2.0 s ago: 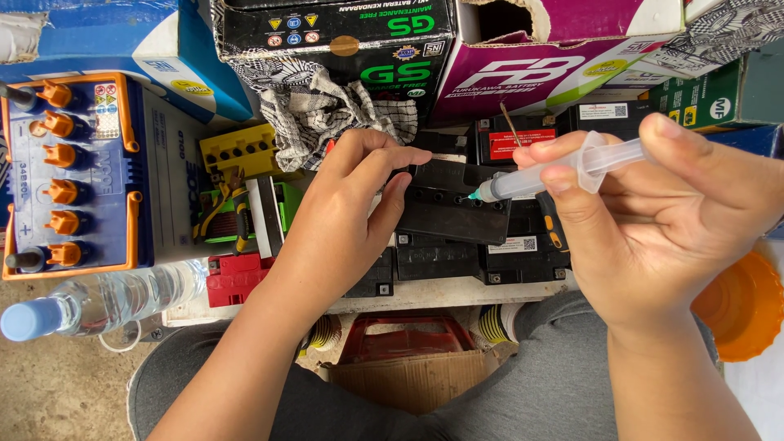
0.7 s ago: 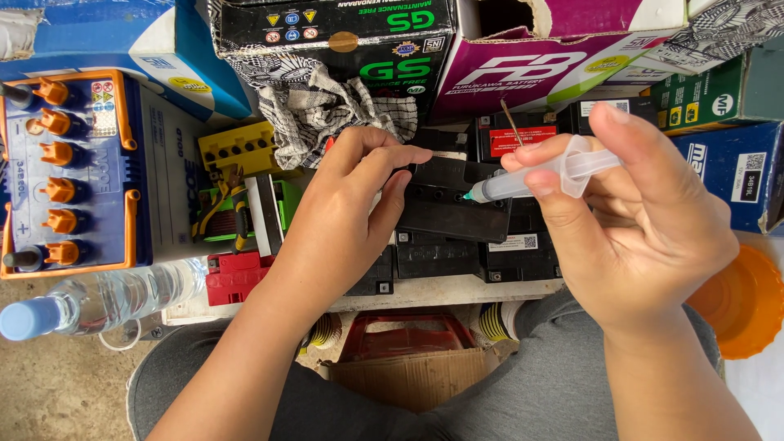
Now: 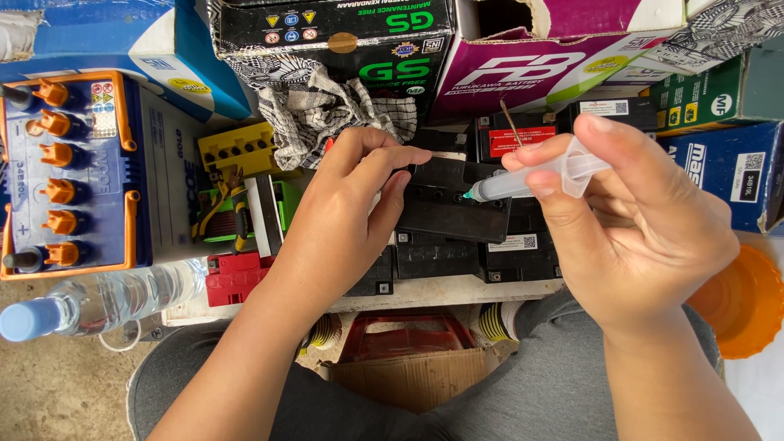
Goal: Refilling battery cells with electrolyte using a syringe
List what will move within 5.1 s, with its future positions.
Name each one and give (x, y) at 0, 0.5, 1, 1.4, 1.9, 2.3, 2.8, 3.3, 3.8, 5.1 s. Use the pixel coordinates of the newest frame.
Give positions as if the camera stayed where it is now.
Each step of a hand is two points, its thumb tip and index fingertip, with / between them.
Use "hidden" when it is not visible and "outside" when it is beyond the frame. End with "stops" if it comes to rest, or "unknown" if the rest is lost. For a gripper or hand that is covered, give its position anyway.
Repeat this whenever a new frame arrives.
clear plastic syringe with green needle hub: (543, 176) (540, 176) (535, 177) (535, 177) (549, 171) (558, 173) (578, 174) (615, 178) (667, 193) outside
left hand: (397, 176)/(424, 153) (399, 177)/(425, 153) (397, 178)/(423, 154) (397, 177)/(423, 154) (397, 176)/(424, 153) (397, 176)/(424, 154) (398, 178)/(424, 155) (401, 177)/(427, 156) (404, 180)/(427, 158) outside/(726, 416)
right hand: (541, 163)/(584, 122) (543, 166)/(579, 126) (544, 162)/(569, 127) (543, 162)/(566, 129) (563, 149)/(600, 117) (580, 152)/(613, 123) (611, 154)/(647, 122) (655, 157)/(707, 118) (739, 186)/outside outside

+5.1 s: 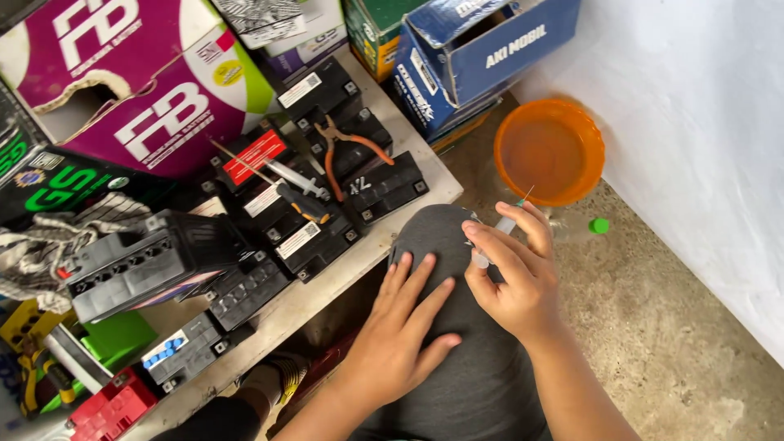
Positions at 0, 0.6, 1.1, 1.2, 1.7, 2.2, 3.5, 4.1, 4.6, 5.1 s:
clear plastic syringe with green needle hub: (500, 232) (536, 179) (533, 160) (530, 159) (525, 158) (544, 151) (539, 148) (533, 146) stops
left hand: (458, 338)/(451, 283) (511, 230)/(487, 199) (502, 189)/(482, 194) (500, 186)/(482, 194) (496, 164)/(487, 183) (513, 157)/(508, 177) (512, 161)/(505, 175) (510, 163)/(501, 165) stops
right hand: (484, 244)/(470, 231) (501, 206)/(515, 165) (503, 188)/(517, 146) (501, 184)/(512, 144) (496, 175)/(500, 150) (516, 169)/(518, 146) (520, 170)/(516, 149) (520, 170)/(517, 148) stops

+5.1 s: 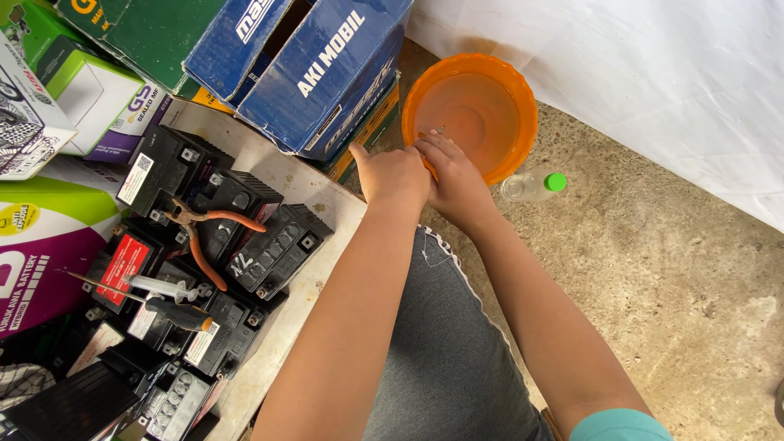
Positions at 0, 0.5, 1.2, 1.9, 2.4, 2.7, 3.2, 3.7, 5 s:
clear plastic syringe with green needle hub: (431, 136) (432, 130) (437, 135) (429, 136) (423, 145) (421, 148) (419, 148) (420, 149) (416, 157)
left hand: (405, 170)/(405, 169) (403, 163)/(404, 169) (404, 166)/(403, 168) (408, 160)/(398, 169) (411, 157)/(399, 173) (411, 160)/(399, 174) (408, 164)/(397, 180) (407, 167)/(394, 181) (400, 176)/(386, 184)
right hand: (422, 171)/(410, 146) (420, 163)/(408, 145) (422, 164)/(411, 146) (417, 161)/(412, 141) (416, 159)/(415, 138) (418, 160)/(415, 137) (418, 158)/(416, 136) (423, 157)/(422, 134) (422, 161)/(421, 140)

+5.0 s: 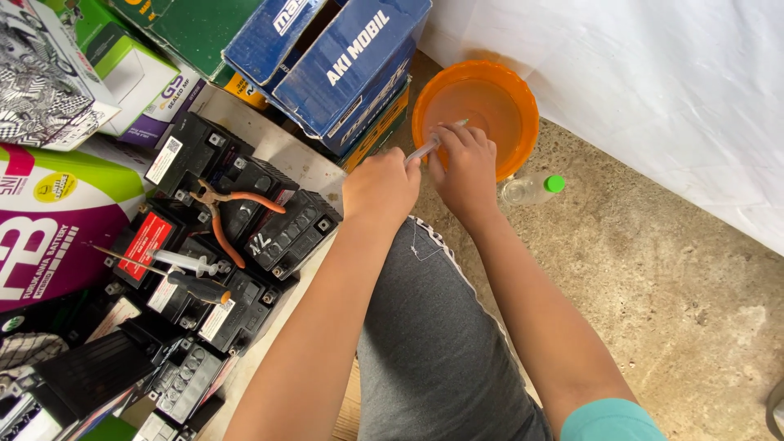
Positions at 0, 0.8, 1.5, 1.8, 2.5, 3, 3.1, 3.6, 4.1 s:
clear plastic syringe with green needle hub: (429, 147) (397, 200) outside outside outside outside outside outside outside
left hand: (414, 162)/(399, 172) (329, 311)/(297, 277) outside outside outside outside outside outside outside
right hand: (433, 152)/(433, 132) (376, 222)/(370, 181) outside outside outside outside outside outside outside

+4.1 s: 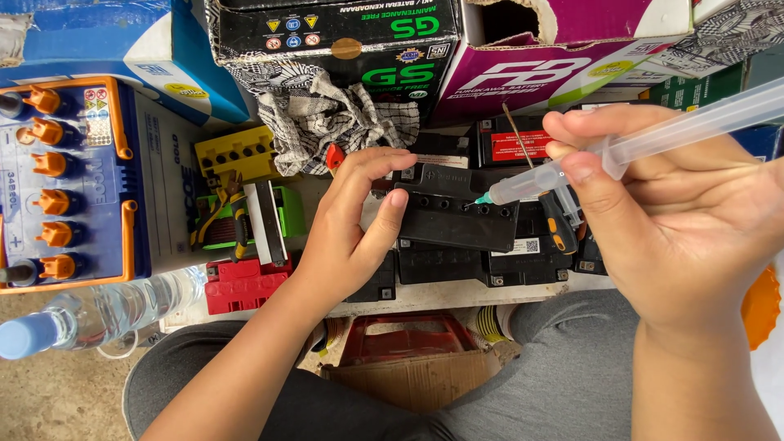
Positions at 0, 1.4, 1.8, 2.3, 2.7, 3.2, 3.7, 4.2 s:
clear plastic syringe with green needle hub: (600, 157) (589, 164) (589, 169) (589, 171) (585, 172) (578, 175) (581, 156) (580, 159)
right hand: (567, 143)/(578, 140) (565, 162)/(770, 122) (561, 162)/(689, 106) (558, 165)/(585, 146) (553, 163)/(581, 144) (548, 165)/(711, 94) (539, 159)/(616, 47) (554, 162)/(752, 109)

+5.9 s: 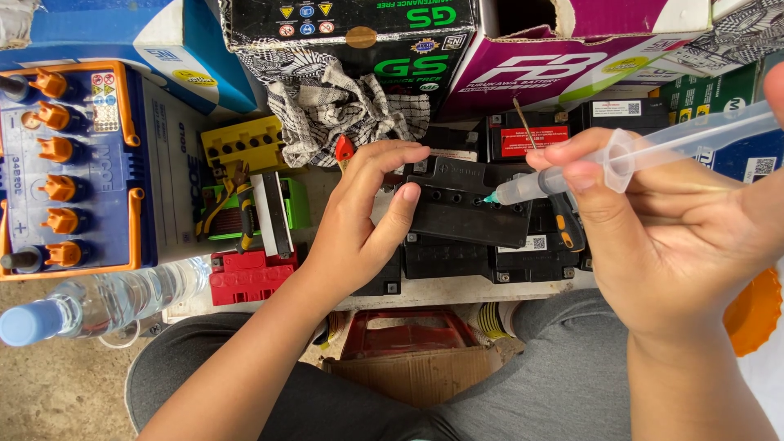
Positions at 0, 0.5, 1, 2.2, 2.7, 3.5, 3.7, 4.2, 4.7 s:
clear plastic syringe with green needle hub: (609, 162) (611, 163) (612, 164) (616, 165) (613, 165) (607, 169) (606, 171) (598, 167) (626, 154)
right hand: (585, 152)/(734, 86) (583, 155)/(736, 86) (583, 156)/(720, 91) (601, 160)/(733, 107) (595, 165)/(721, 116) (598, 164)/(708, 117) (600, 164)/(707, 114) (598, 160)/(695, 113) (657, 134)/(744, 71)

